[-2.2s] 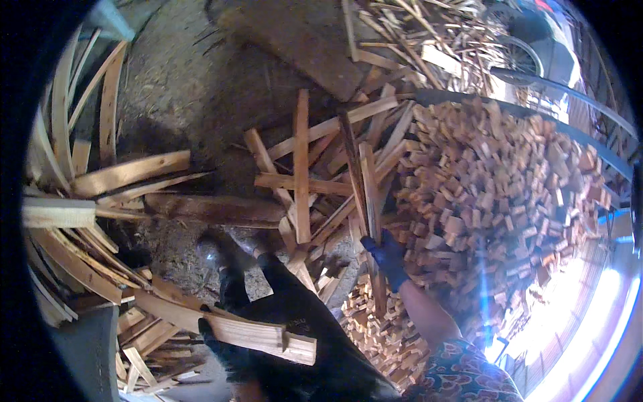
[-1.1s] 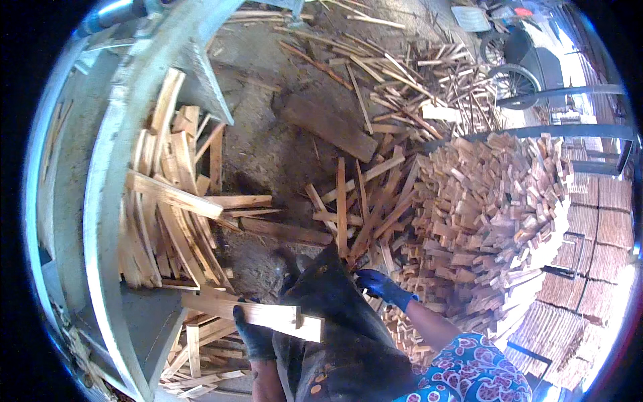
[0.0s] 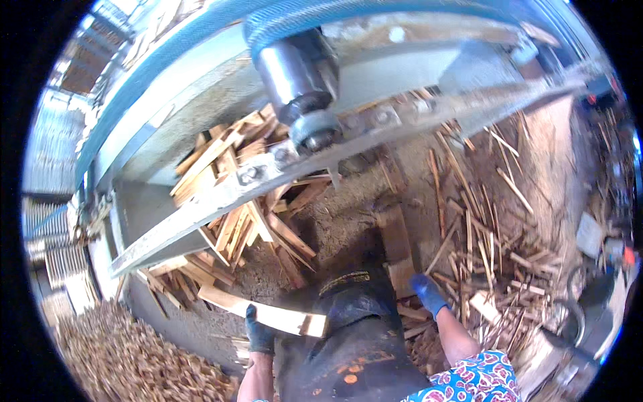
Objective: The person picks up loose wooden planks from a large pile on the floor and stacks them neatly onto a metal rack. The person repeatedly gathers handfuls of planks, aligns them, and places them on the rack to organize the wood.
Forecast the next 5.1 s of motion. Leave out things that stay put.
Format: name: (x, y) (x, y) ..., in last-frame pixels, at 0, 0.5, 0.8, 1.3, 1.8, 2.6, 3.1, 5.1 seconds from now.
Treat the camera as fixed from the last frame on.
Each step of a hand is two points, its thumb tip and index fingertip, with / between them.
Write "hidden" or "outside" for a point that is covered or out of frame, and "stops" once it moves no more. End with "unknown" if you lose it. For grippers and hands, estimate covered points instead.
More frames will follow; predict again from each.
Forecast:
pair of pale planks: (263, 313) (316, 292) (309, 291) (295, 291) (276, 291) (298, 292) stops
flat light-brown plank: (256, 216) (256, 216) (256, 216) (266, 193) (259, 273) (289, 269) stops
thin yellowish wood strip: hidden hidden hidden (218, 279) (218, 279) (249, 267) (247, 249) (313, 365)
rough-edged knotty strip: hidden hidden (243, 231) (243, 231) (243, 231) (243, 231) (243, 231) (329, 340)
left hand: (249, 308)/(262, 303) (302, 298)/(303, 293) (302, 299)/(303, 294) (292, 295)/(293, 294) (292, 262)/(289, 259) (287, 238)/(290, 226) (270, 222)/(273, 218) (345, 313)/(350, 304)
right hand: (412, 286)/(411, 279) (348, 246)/(341, 237) (303, 228)/(286, 215) (272, 173)/(260, 176) (261, 285)/(254, 270) (285, 231)/(272, 229) (266, 203)/(258, 192) (293, 302)/(291, 299)

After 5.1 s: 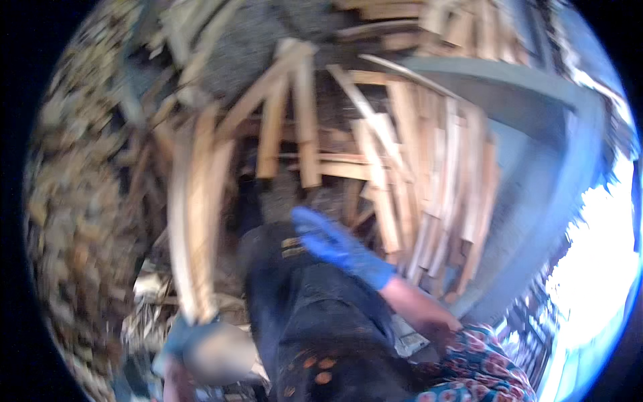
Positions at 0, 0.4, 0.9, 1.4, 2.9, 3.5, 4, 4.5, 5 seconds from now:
wide pale plank: (377, 181) (364, 182) (364, 160) (330, 178) (405, 151) (364, 135) (361, 126) (373, 132) (285, 88)
pale plank with a knot: hidden hidden (390, 157) (387, 165) (412, 217) (366, 165) (365, 148) (381, 155) (281, 117)
long smooth pale plank: hidden hidden hidden (484, 183) (472, 190) (433, 138) (427, 139) (426, 138) (347, 64)
left hand: (255, 272)/(258, 270) (211, 293)/(209, 285) (354, 228)/(354, 212) (337, 229)/(337, 229) (379, 217)/(376, 209) (346, 170)/(348, 170) (335, 149)/(343, 157) (362, 212)/(352, 192) (269, 145)/(258, 126)
right hand: (322, 246)/(314, 210) (386, 177)/(398, 163) (379, 225)/(378, 215) (383, 223)/(397, 202) (490, 204)/(487, 212) (401, 174)/(416, 168) (376, 166)/(391, 162) (391, 167)/(388, 164) (292, 124)/(289, 122)

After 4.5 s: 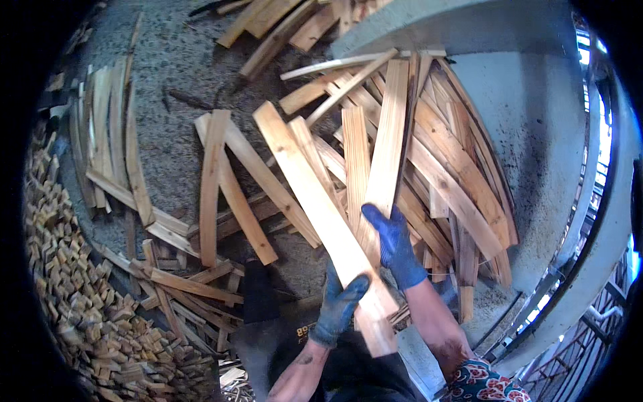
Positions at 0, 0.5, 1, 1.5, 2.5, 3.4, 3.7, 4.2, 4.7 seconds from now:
wide pale plank: (316, 206) (216, 199) (216, 175) (216, 175) (216, 175) (216, 175) hidden hidden hidden
pale plank with a knot: (339, 231) (231, 233) (217, 204) (217, 204) (217, 204) hidden hidden hidden hidden
long smooth pale plank: (387, 151) (250, 128) (172, 145) stops
pair of pale bark-edged slats: (427, 160) (427, 160) (427, 160) (363, 153) (347, 165) (203, 167) (208, 186) (253, 198) (255, 204)
pair of broad knotty planks: (450, 176) (450, 176) (376, 161) (376, 171) (374, 179) (244, 174) stops
narrow tan plank: hidden (308, 169) (308, 169) (308, 169) (308, 169) (308, 169) (290, 172) (281, 157) (368, 197)
left hand: (363, 280)/(346, 258) (243, 258)/(225, 240) (288, 208)/(269, 182) (342, 211)/(322, 178) (335, 214)/(318, 196) (231, 251)/(224, 245) (260, 271)/(252, 262) (303, 305)/(299, 281) (277, 251)/(268, 243)
right hand: (368, 211)/(366, 203) (246, 230)/(246, 223) (335, 208)/(344, 193) (385, 203)/(399, 187) (363, 229)/(357, 226) (284, 224)/(296, 198) (309, 210)/(317, 191) (288, 198)/(275, 198) (339, 202)/(333, 190)

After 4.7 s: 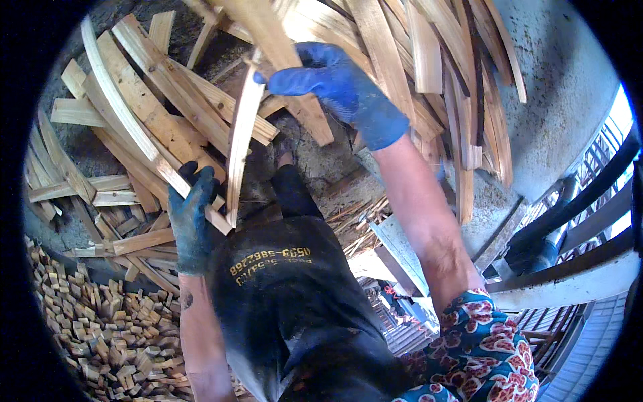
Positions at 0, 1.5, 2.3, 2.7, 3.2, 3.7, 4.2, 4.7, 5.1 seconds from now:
pair of pale bark-edged slats: (141, 136) (111, 133) (96, 96) (96, 96) (96, 96) (96, 96) hidden hidden hidden
long thin pale slat: outside outside outside outside outside (230, 50) (125, 135) (134, 132) (134, 132)
bunch of wide pale planks: (380, 11) (380, 11) (380, 11) (391, 6) (358, 30) (280, 40) (152, 109) (157, 104) (157, 104)
pair of brown knotty planks: hidden hidden (461, 88) (461, 88) (461, 88) (461, 88) (461, 88) (443, 60) (447, 99)
left hand: (208, 175)/(200, 164) (143, 157)/(133, 157) (207, 95)/(186, 82) (215, 32)/(204, 26) (311, 81)/(301, 62) (282, 144)/(272, 131) (176, 178)/(154, 177) (398, 152)/(395, 134) (443, 141)/(440, 135)
right hand: (270, 84)/(262, 69) (414, 155)/(434, 128) (365, 239)/(368, 222) (425, 56)/(445, 28) (358, 110)/(377, 75) (295, 155)/(309, 129) (323, 161)/(332, 127) (439, 136)/(462, 119) (444, 193)/(464, 181)

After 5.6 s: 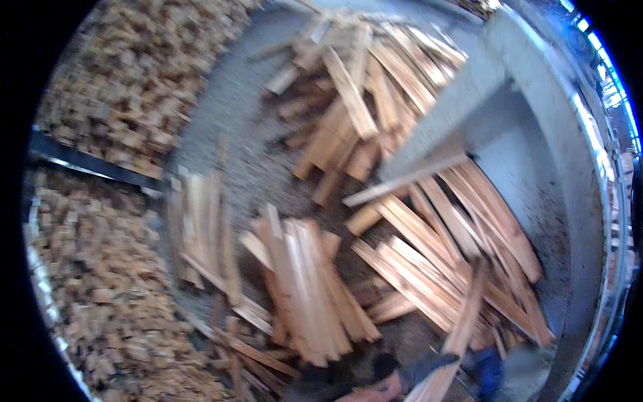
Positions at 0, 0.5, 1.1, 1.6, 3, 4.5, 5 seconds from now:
pair of brown knotty planks: (454, 337) (373, 351) (331, 358) (309, 341) (313, 294) (320, 283) (320, 283)
flat orange-tan plank: (492, 291) (492, 291) (492, 291) (349, 297) hidden hidden hidden
long brownish plank: hidden hidden (488, 300) (476, 302) (476, 302) (300, 299) (299, 300)
left hand: (458, 335)/(455, 326) (378, 375)/(376, 364) (338, 374)/(326, 351) (316, 358)/(311, 340) (310, 323)/(296, 308) (299, 348)/(291, 341) (401, 332)/(398, 321)
right hand: (462, 363)/(477, 343) (522, 292)/(531, 291) (469, 340)/(483, 320) (383, 327)/(383, 308) (440, 349)/(453, 332) (337, 356)/(343, 336) (455, 335)/(469, 312)

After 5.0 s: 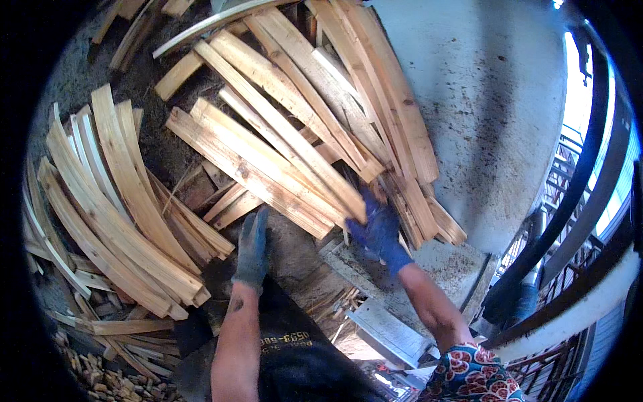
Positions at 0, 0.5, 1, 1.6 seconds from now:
bunch of pale grained planks: (271, 161) (252, 171) (215, 223) (123, 213)
left hand: (268, 228)/(260, 211) (284, 214)/(283, 210) (247, 295)/(234, 274) (158, 294)/(120, 281)
right hand: (345, 226)/(359, 193) (311, 220)/(315, 203) (267, 304)/(261, 290) (296, 312)/(295, 290)

